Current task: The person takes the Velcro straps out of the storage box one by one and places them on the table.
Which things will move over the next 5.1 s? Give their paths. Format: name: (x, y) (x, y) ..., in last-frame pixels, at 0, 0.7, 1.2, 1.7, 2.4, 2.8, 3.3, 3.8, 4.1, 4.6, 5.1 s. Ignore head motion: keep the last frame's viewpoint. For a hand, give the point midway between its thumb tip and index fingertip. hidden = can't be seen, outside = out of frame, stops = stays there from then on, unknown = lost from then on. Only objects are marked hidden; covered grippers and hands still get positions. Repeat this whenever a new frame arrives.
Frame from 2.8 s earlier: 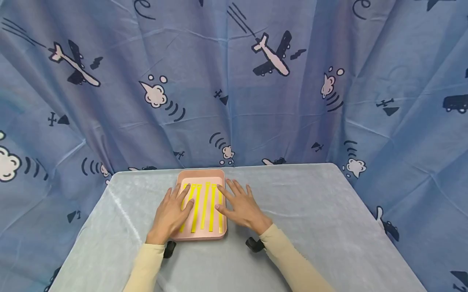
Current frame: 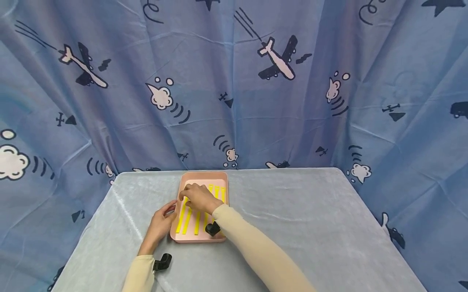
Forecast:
yellow Velcro strap: (183, 209) (183, 210) (183, 210) (184, 211) (184, 211) (185, 211) (184, 208) (181, 202) (182, 200) (190, 195) (198, 194)
right hand: (192, 202) (192, 208) (192, 208) (192, 209) (192, 209) (188, 209) (190, 204) (193, 199) (193, 197) (197, 191) (206, 188)

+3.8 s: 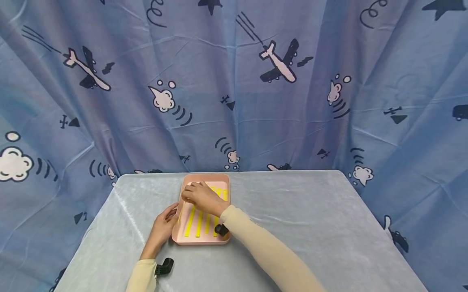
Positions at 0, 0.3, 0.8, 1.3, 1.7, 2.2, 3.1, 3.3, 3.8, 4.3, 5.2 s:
yellow Velcro strap: (183, 204) (183, 202) (191, 197) (199, 197) (210, 197) (224, 199) (239, 206) (240, 207) (240, 210) stops
right hand: (195, 201) (194, 199) (198, 193) (207, 190) (218, 190) (231, 192) (248, 197) (249, 199) (250, 202) (249, 204) (247, 197)

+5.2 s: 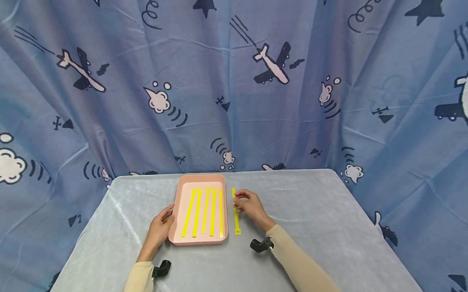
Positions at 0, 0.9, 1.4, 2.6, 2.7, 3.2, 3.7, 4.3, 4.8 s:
right hand: (242, 197) (230, 191) (220, 191) (197, 198) (196, 198) (194, 205) (195, 208) (195, 209) (192, 211)

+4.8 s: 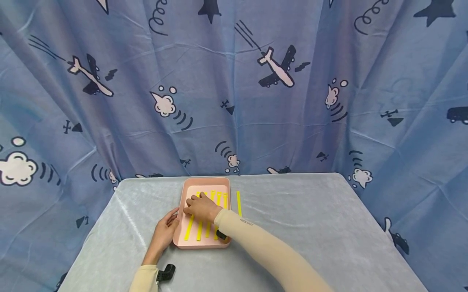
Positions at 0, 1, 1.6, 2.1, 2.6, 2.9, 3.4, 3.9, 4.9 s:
yellow Velcro strap: (192, 217) (190, 218) (187, 213) (185, 208) (188, 203) (197, 201) (199, 197) (209, 198) (232, 202)
right hand: (196, 214) (194, 215) (193, 210) (196, 205) (200, 199) (202, 196) (208, 193) (218, 192) (241, 196)

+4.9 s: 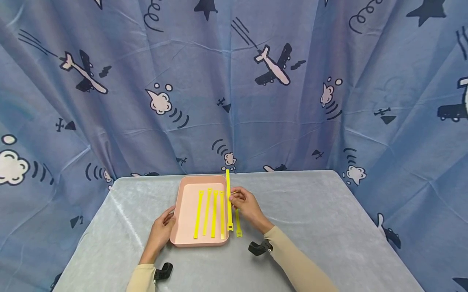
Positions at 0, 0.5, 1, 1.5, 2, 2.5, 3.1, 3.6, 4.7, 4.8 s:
yellow Velcro strap: (229, 200) (239, 203) (245, 207) (246, 209) stops
right hand: (238, 194) (247, 196) (254, 200) (255, 204) (255, 205) (255, 201) (245, 196) (236, 190) (213, 195) (211, 196)

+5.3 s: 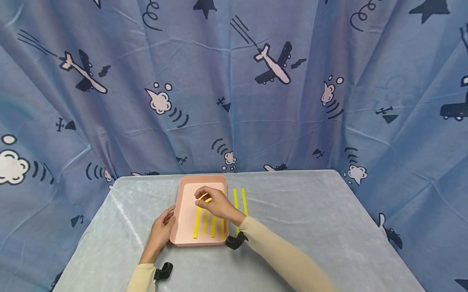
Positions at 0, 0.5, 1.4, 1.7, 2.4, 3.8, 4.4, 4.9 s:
right hand: (203, 200) (199, 207) (204, 211) (207, 211) (201, 214) (198, 215) stops

